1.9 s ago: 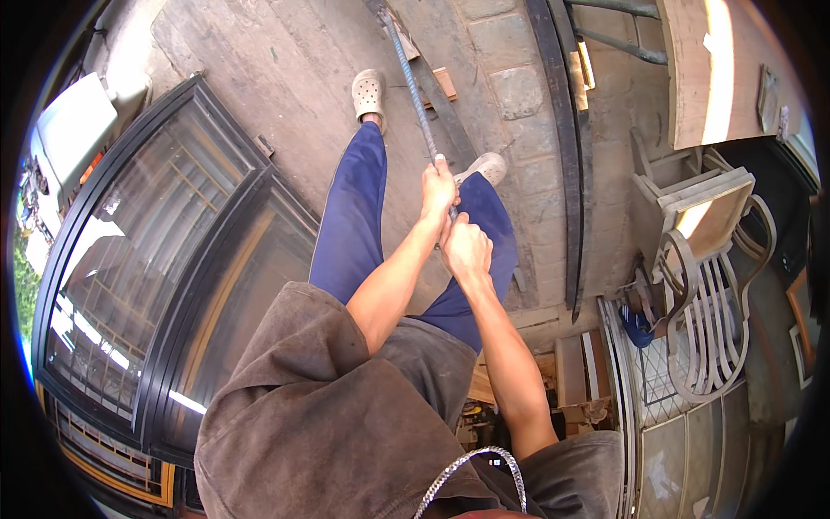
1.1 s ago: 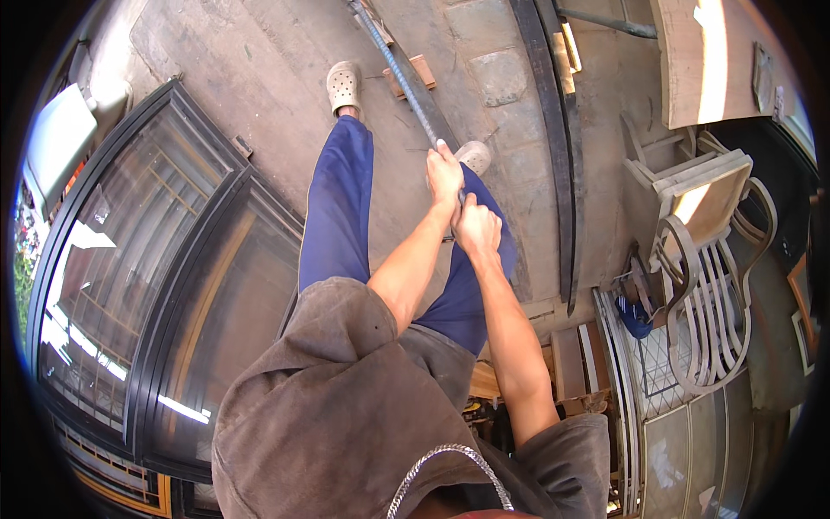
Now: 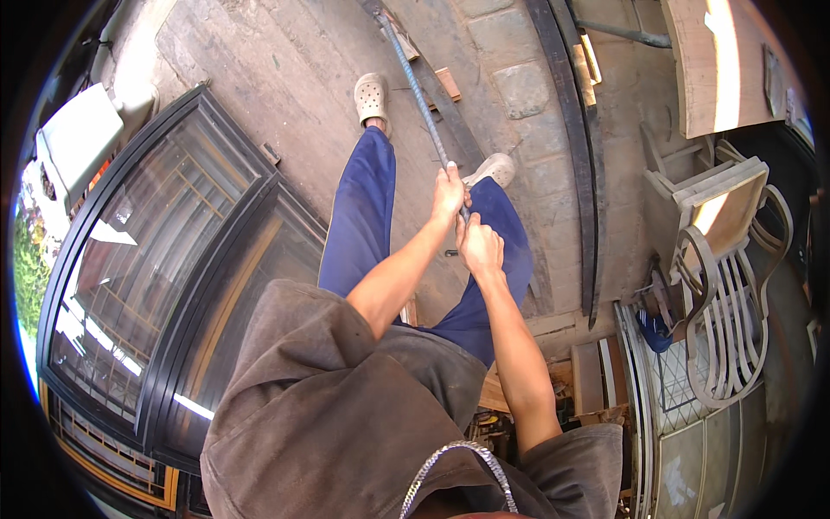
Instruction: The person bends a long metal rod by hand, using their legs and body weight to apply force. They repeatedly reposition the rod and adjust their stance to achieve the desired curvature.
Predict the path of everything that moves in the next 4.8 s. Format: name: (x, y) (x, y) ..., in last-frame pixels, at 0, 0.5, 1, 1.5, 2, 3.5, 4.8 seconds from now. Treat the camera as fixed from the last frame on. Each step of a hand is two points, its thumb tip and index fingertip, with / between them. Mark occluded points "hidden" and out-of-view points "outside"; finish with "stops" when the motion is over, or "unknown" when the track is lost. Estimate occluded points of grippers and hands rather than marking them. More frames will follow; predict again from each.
long blue ribbed metal pry bar: (423, 106) (425, 109) (423, 107) (431, 115) (439, 124) (401, 114) (435, 120)
left hand: (450, 162)/(457, 177) (452, 164)/(458, 180) (451, 162)/(454, 176) (454, 163)/(453, 175) (461, 159)/(463, 171) (418, 154)/(425, 167) (468, 170)/(469, 183)
right hand: (459, 222)/(472, 229) (472, 228)/(476, 229) (472, 222)/(476, 221) (473, 223)/(475, 222) (480, 220)/(483, 219) (422, 229)/(432, 236) (482, 221)/(485, 222)

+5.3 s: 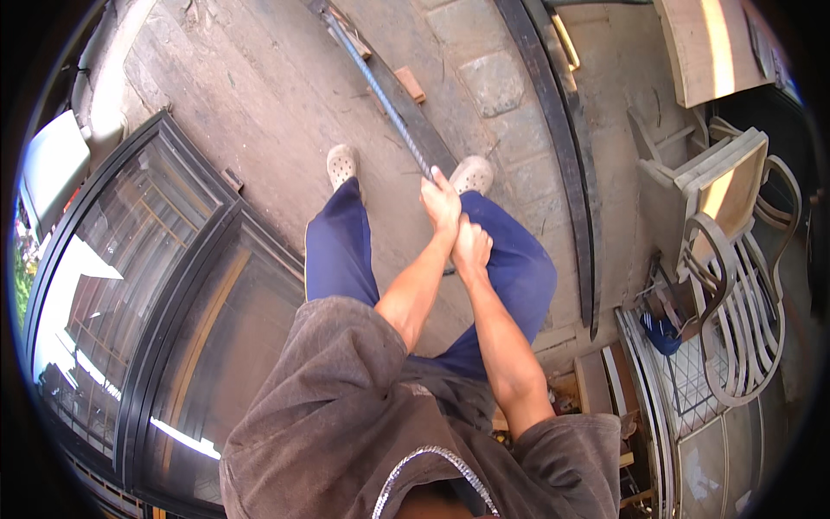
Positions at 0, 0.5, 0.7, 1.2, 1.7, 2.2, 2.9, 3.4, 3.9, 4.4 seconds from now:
long blue ribbed metal pry bar: (390, 110) (395, 102) (397, 111) (404, 114) (402, 115) (400, 106) (397, 76) (411, 59) (410, 59) (411, 53)
left hand: (436, 163)/(440, 178) (438, 155)/(443, 172) (432, 162)/(438, 177) (442, 168)/(447, 179) (441, 164)/(445, 178) (451, 168)/(446, 175) (303, 49)/(313, 49) outside outside outside
right hand: (461, 223)/(463, 223) (465, 216)/(468, 214) (455, 224)/(459, 223) (463, 225)/(468, 225) (465, 221)/(468, 222) (456, 215)/(466, 213) (438, 169)/(460, 176) (446, 162)/(465, 171) (446, 154)/(465, 169) (446, 153)/(467, 168)

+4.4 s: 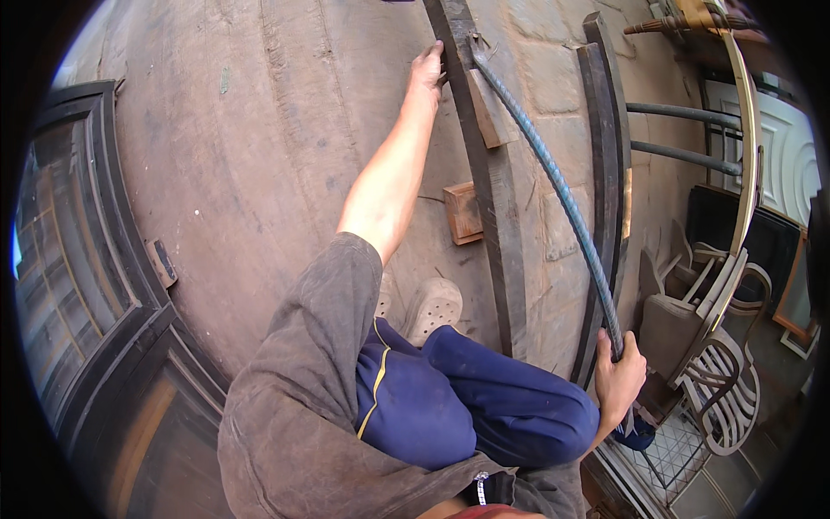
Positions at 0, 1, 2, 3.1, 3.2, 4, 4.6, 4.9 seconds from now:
long blue ribbed metal pry bar: (556, 179) (602, 209) (539, 203) (504, 264) (505, 268) (492, 254) stops
small wooden wedge block: (488, 110) (489, 110) (387, 208) stops
left hand: (440, 42)/(447, 44) (499, 148)/(476, 72) (378, 210)/(372, 183) (575, 377)/(553, 348) (575, 377)/(553, 349) (566, 370)/(558, 333) (556, 360)/(555, 322) (554, 361)/(554, 322)
right hand: (605, 332)/(620, 350) (672, 378)/(675, 385) (578, 361)/(580, 362) (531, 387)/(558, 354) (531, 388)/(558, 355) (518, 378)/(547, 345) (505, 361)/(534, 327) (504, 365)/(537, 330)

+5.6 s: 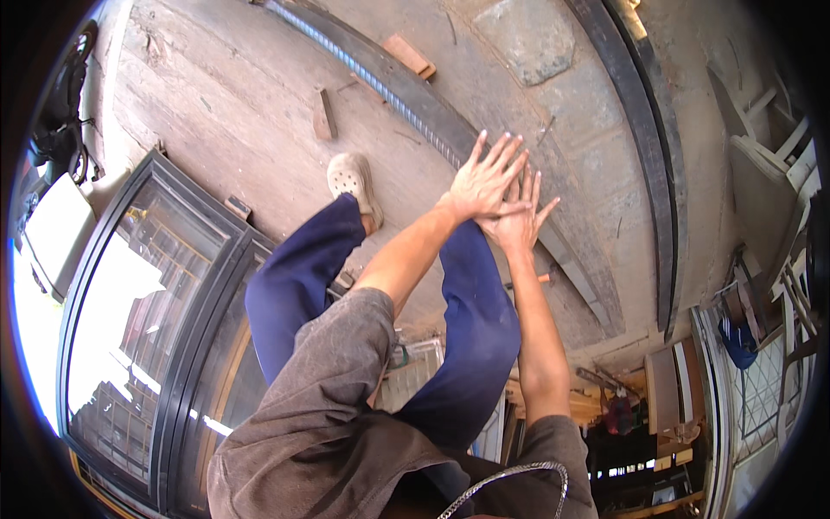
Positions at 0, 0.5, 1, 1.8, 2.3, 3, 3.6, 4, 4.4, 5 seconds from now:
long blue ribbed metal pry bar: (397, 104) (405, 98) (390, 97) (378, 84) (393, 74) (394, 75) (394, 41) (404, 65) (387, 55) (412, 44)
small wooden wedge block: (324, 114) (324, 114) (324, 114) (324, 114) (324, 114) (324, 114) (324, 114) (324, 114) (311, 86) (286, 22)
left hand: (528, 206)/(522, 150) (534, 194)/(524, 140) (531, 204)/(524, 152) (520, 194)/(507, 147) (525, 199)/(498, 165) (524, 192)/(507, 145) (452, 145)/(467, 121) (342, 111)/(313, 100) (313, 79)/(313, 73) (319, 6)/(292, 14)
right hand: (471, 216)/(510, 170) (479, 203)/(515, 156) (476, 199)/(513, 155) (468, 198)/(500, 158) (481, 194)/(511, 162) (481, 185)/(513, 152) (509, 187)/(523, 189) (533, 273)/(554, 285) (508, 330)/(526, 359) (518, 350)/(545, 379)

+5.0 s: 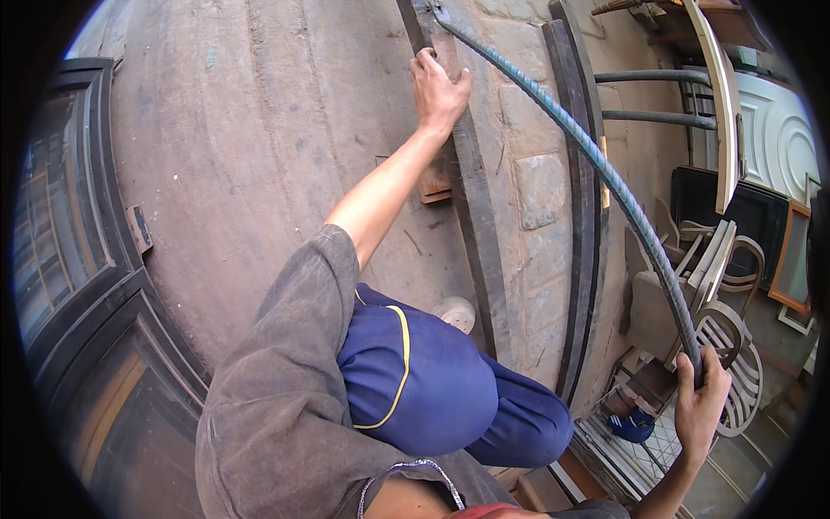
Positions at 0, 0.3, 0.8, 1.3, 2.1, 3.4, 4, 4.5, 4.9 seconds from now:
long blue ribbed metal pry bar: (607, 171) (608, 175) (609, 181) (562, 179) (523, 210) (490, 177) (467, 202) (517, 207) (510, 209)
left hand: (468, 72)/(433, 54) (472, 66)/(429, 41) (467, 79)/(438, 52) (467, 78)/(433, 45) (570, 299)/(528, 307) (519, 262)/(515, 302) (489, 285)/(497, 325) (531, 269)/(543, 299) (530, 275)/(536, 305)
right hand: (684, 358)/(696, 366) (681, 355)/(692, 363) (677, 359)/(688, 372) (626, 365)/(633, 363) (566, 364)/(573, 372) (538, 357)/(536, 357) (499, 375)/(498, 368) (541, 384)/(551, 384) (531, 391)/(540, 390)

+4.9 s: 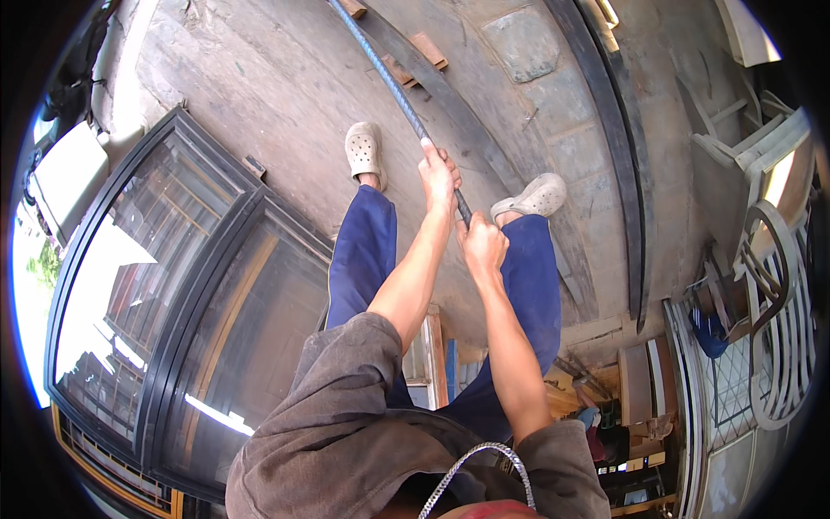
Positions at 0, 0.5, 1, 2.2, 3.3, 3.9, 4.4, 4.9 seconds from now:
long blue ribbed metal pry bar: (401, 97) (399, 95) (405, 92) (402, 98) (413, 105) (434, 98) (414, 70) (385, 100)
left hand: (421, 137)/(445, 156) (421, 139)/(445, 161) (427, 130)/(452, 152) (423, 137)/(445, 163) (423, 137)/(448, 161) (444, 127)/(472, 152) (454, 115)/(482, 133) (414, 148)/(431, 165)
right hand: (462, 222)/(476, 224) (459, 231)/(471, 236) (474, 224)/(483, 228) (464, 219)/(476, 222) (463, 211)/(477, 213) (486, 203)/(499, 206) (505, 194)/(518, 193) (447, 244)/(460, 246)

